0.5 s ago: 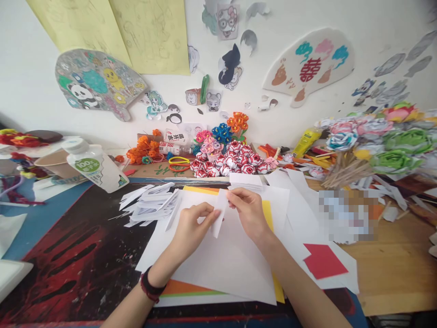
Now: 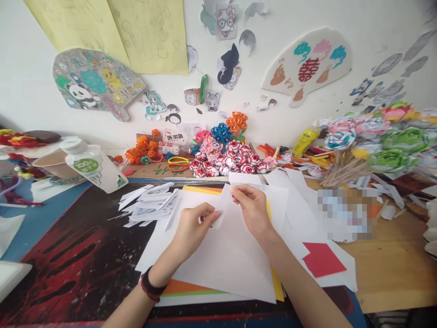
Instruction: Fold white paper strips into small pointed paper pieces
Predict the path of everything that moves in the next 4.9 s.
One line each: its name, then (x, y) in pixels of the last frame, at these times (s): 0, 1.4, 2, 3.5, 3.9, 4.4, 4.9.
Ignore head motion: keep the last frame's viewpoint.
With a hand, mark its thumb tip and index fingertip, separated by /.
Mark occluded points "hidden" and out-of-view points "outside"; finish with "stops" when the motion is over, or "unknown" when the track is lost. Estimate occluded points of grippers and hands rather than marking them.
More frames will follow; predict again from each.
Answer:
small folded white paper strip: (221, 205) (230, 201) (223, 195) (213, 217) (214, 214) (214, 217) (215, 220)
left hand: (219, 213)/(217, 221) (221, 216)/(221, 227) (219, 210)/(219, 229) (205, 207)/(209, 201) (206, 199)/(206, 199) (206, 201)/(205, 205) (208, 203)/(206, 207)
right hand: (232, 190)/(232, 191) (230, 190)/(230, 194) (227, 194)/(216, 187) (209, 206)/(208, 206) (211, 206)/(209, 205) (209, 209)/(206, 206) (209, 208)/(208, 208)

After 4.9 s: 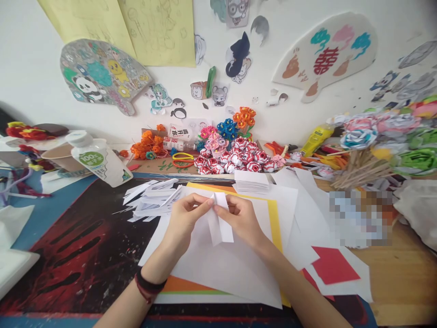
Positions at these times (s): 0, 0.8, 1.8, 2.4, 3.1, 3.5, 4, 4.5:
left hand: (214, 201)/(212, 205) (213, 200)/(211, 205) (210, 199)/(211, 205) (212, 203)/(210, 214) (213, 207)/(204, 219) (212, 207)/(202, 218) (211, 210)/(202, 220) (212, 205)/(206, 216)
right hand: (215, 207)/(213, 206) (216, 206)/(214, 206) (215, 210)/(222, 218) (215, 210)/(235, 219) (215, 212)/(225, 219) (216, 216)/(214, 213) (216, 219)/(216, 216) unknown

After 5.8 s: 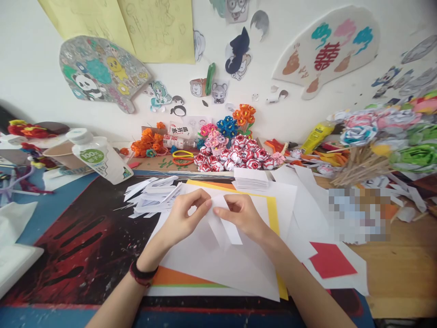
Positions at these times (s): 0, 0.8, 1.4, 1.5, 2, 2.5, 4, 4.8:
small folded white paper strip: (224, 221) (224, 221) (225, 217) (225, 217) (229, 212) (227, 218) (223, 186) (223, 181)
left hand: (212, 201)/(210, 210) (211, 202)/(206, 213) (209, 207)/(203, 214) (209, 207)/(203, 214) (214, 201)/(211, 211) (212, 202)/(210, 203) (208, 205)/(214, 192) (212, 197)/(208, 186)
right hand: (216, 209)/(230, 215) (215, 207)/(236, 214) (217, 206)/(228, 215) (218, 205)/(223, 213) (220, 202)/(220, 204) (216, 207)/(225, 215) (225, 196)/(228, 207) (220, 200)/(216, 201)

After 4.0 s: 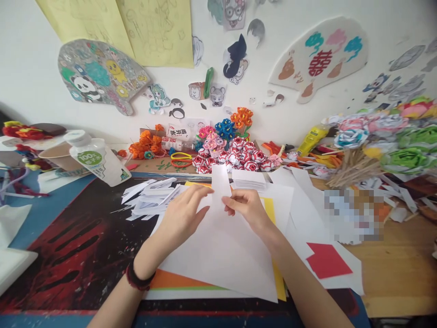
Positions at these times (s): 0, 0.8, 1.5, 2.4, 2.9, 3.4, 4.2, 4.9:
small folded white paper strip: (221, 188) (221, 183) (224, 188) (223, 189) (223, 189) (224, 189) (226, 188) (230, 186)
left hand: (207, 207)/(212, 194) (211, 199)/(207, 188) (210, 200)/(207, 207) (211, 201)/(210, 209) (210, 200)/(210, 212) (210, 203)/(210, 213) (217, 203)/(213, 219) (217, 205)/(216, 216)
right hand: (223, 198)/(226, 208) (218, 202)/(214, 202) (215, 203)/(212, 201) (216, 205)/(214, 203) (217, 206)/(213, 201) (218, 205)/(215, 203) (221, 204)/(218, 204) (223, 199)/(223, 202)

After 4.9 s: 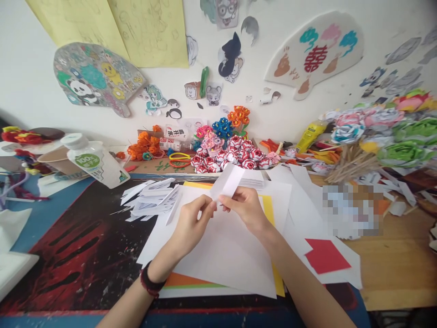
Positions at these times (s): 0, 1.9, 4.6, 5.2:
small folded white paper strip: (227, 184) (216, 212) (217, 222) (217, 222)
left hand: (214, 203)/(213, 215) (208, 203)/(214, 197) (207, 198)/(208, 205) (208, 200)/(204, 212)
right hand: (220, 198)/(220, 201) (213, 201)/(218, 211) (211, 212)/(219, 220) (212, 209)/(219, 217)

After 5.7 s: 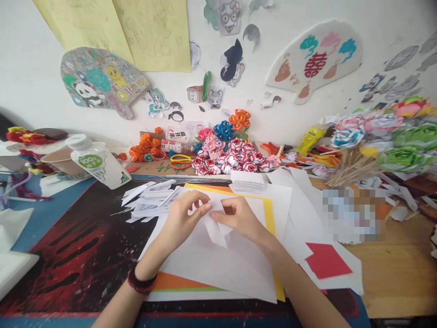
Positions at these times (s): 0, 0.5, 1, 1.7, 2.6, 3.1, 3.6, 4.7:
small folded white paper strip: (217, 224) (214, 186) (214, 186) (215, 195) (213, 189) (218, 190) stops
left hand: (210, 203)/(208, 207) (204, 195)/(203, 199) (211, 202)/(209, 209) (200, 207)/(213, 212) (209, 200)/(205, 208) (210, 201)/(208, 205) (211, 205)/(206, 210) (209, 204)/(205, 213)
right hand: (210, 213)/(217, 221) (218, 198)/(217, 185) (215, 202)/(212, 204) (220, 204)/(220, 210) (212, 208)/(208, 205) (214, 205)/(210, 202) (215, 206)/(210, 206) (214, 208)/(212, 211)

